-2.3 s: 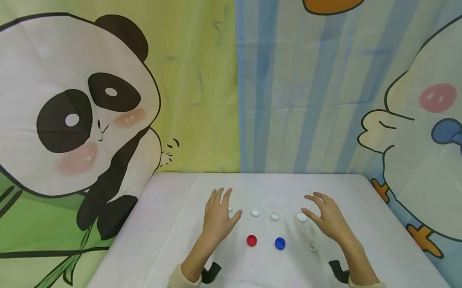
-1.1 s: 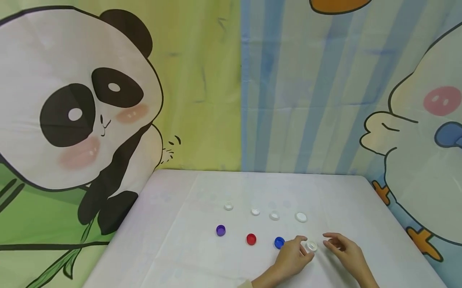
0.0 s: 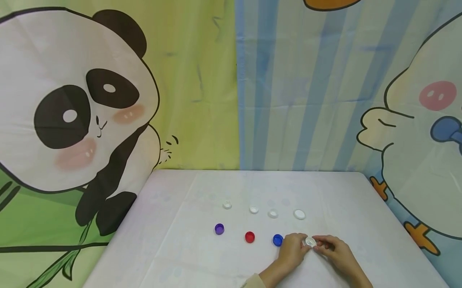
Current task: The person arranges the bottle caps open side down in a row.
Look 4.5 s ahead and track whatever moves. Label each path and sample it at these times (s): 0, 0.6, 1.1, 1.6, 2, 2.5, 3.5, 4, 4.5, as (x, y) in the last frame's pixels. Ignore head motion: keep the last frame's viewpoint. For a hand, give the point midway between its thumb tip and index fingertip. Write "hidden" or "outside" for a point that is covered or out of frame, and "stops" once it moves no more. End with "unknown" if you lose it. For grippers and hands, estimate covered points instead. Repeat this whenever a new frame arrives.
white bottle cap with QR code: (310, 242) (311, 242) (307, 230) (294, 222) (278, 225) (274, 225) (272, 228) (271, 227) (269, 222)
left hand: (309, 242) (309, 243) (306, 231) (293, 223) (276, 226) (270, 226) (267, 231) (267, 231) (264, 226)
right hand: (314, 245) (314, 245) (310, 233) (298, 225) (281, 228) (277, 229) (274, 233) stops

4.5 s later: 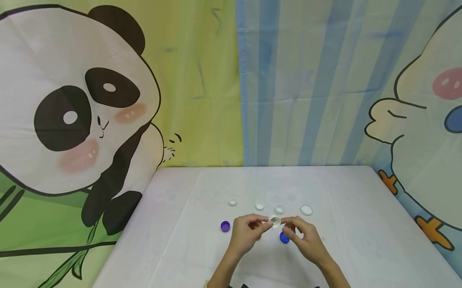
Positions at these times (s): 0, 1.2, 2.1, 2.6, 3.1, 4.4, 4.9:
white bottle cap with QR code: (275, 222) (279, 228) (279, 228) (280, 225) (280, 227) (314, 233) (313, 236)
left hand: (271, 224) (275, 231) (275, 231) (273, 229) (276, 230) (312, 235) (311, 239)
right hand: (280, 228) (280, 230) (280, 229) (281, 228) (282, 229) (316, 236) (314, 240)

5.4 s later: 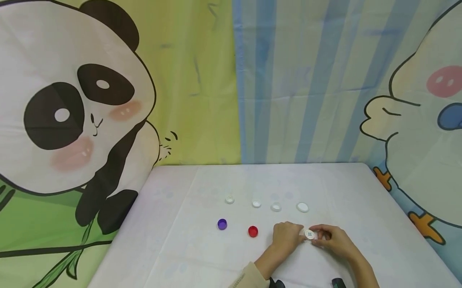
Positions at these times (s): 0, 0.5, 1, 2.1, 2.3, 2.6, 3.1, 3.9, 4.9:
blue bottle cap: (281, 234) (281, 234) (281, 234) (276, 220) (275, 217) (273, 219) stops
left hand: (304, 234) (275, 222) (278, 232) (274, 221) (272, 218) (269, 221) stops
right hand: (310, 236) (299, 228) (284, 235) (279, 223) (278, 220) stops

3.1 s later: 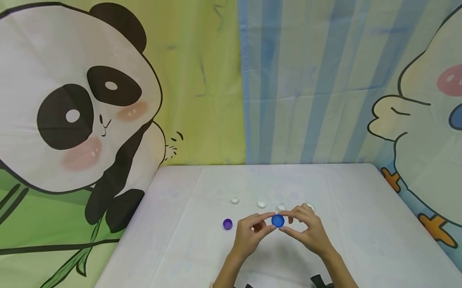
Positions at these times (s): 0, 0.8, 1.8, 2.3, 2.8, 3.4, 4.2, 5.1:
blue bottle cap: (278, 221) (277, 221) (276, 219) (279, 223) (280, 224) (279, 221) (288, 230) (286, 232)
left hand: (273, 222) (272, 224) (271, 222) (274, 225) (275, 226) (275, 225) (285, 231) (282, 233)
right hand: (280, 223) (279, 224) (281, 221) (281, 223) (281, 224) (281, 224) (289, 233) (287, 234)

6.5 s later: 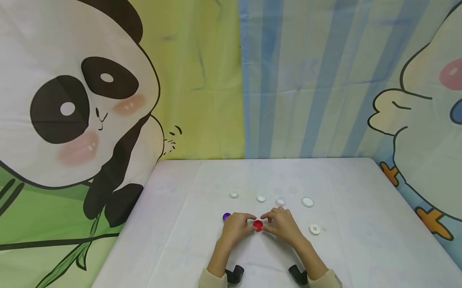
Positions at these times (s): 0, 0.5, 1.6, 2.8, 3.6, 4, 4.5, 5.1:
red bottle cap: (258, 226) (258, 225) (263, 212) (264, 213) (265, 216) (265, 216) (263, 216) (256, 217)
left hand: (255, 225) (255, 225) (258, 214) (258, 214) (259, 218) (258, 218) (258, 219) (252, 220)
right hand: (260, 225) (259, 227) (265, 215) (265, 216) (265, 216) (264, 217) (263, 217) (256, 221)

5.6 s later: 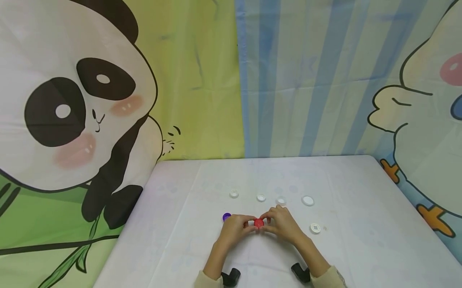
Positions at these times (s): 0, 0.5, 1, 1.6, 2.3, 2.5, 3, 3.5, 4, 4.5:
purple bottle cap: (227, 217) (227, 217) (227, 217) (227, 217) (228, 218) (227, 216) (235, 210) (249, 219) (256, 220) (258, 221)
left hand: (256, 225) (255, 227) (250, 223) (220, 217) (223, 220) (223, 217) (230, 212) (245, 221) (250, 218) (252, 221)
right hand: (259, 227) (257, 229) (256, 226) (231, 221) (228, 220) (227, 217) (235, 213) (250, 222) (257, 225) (258, 224)

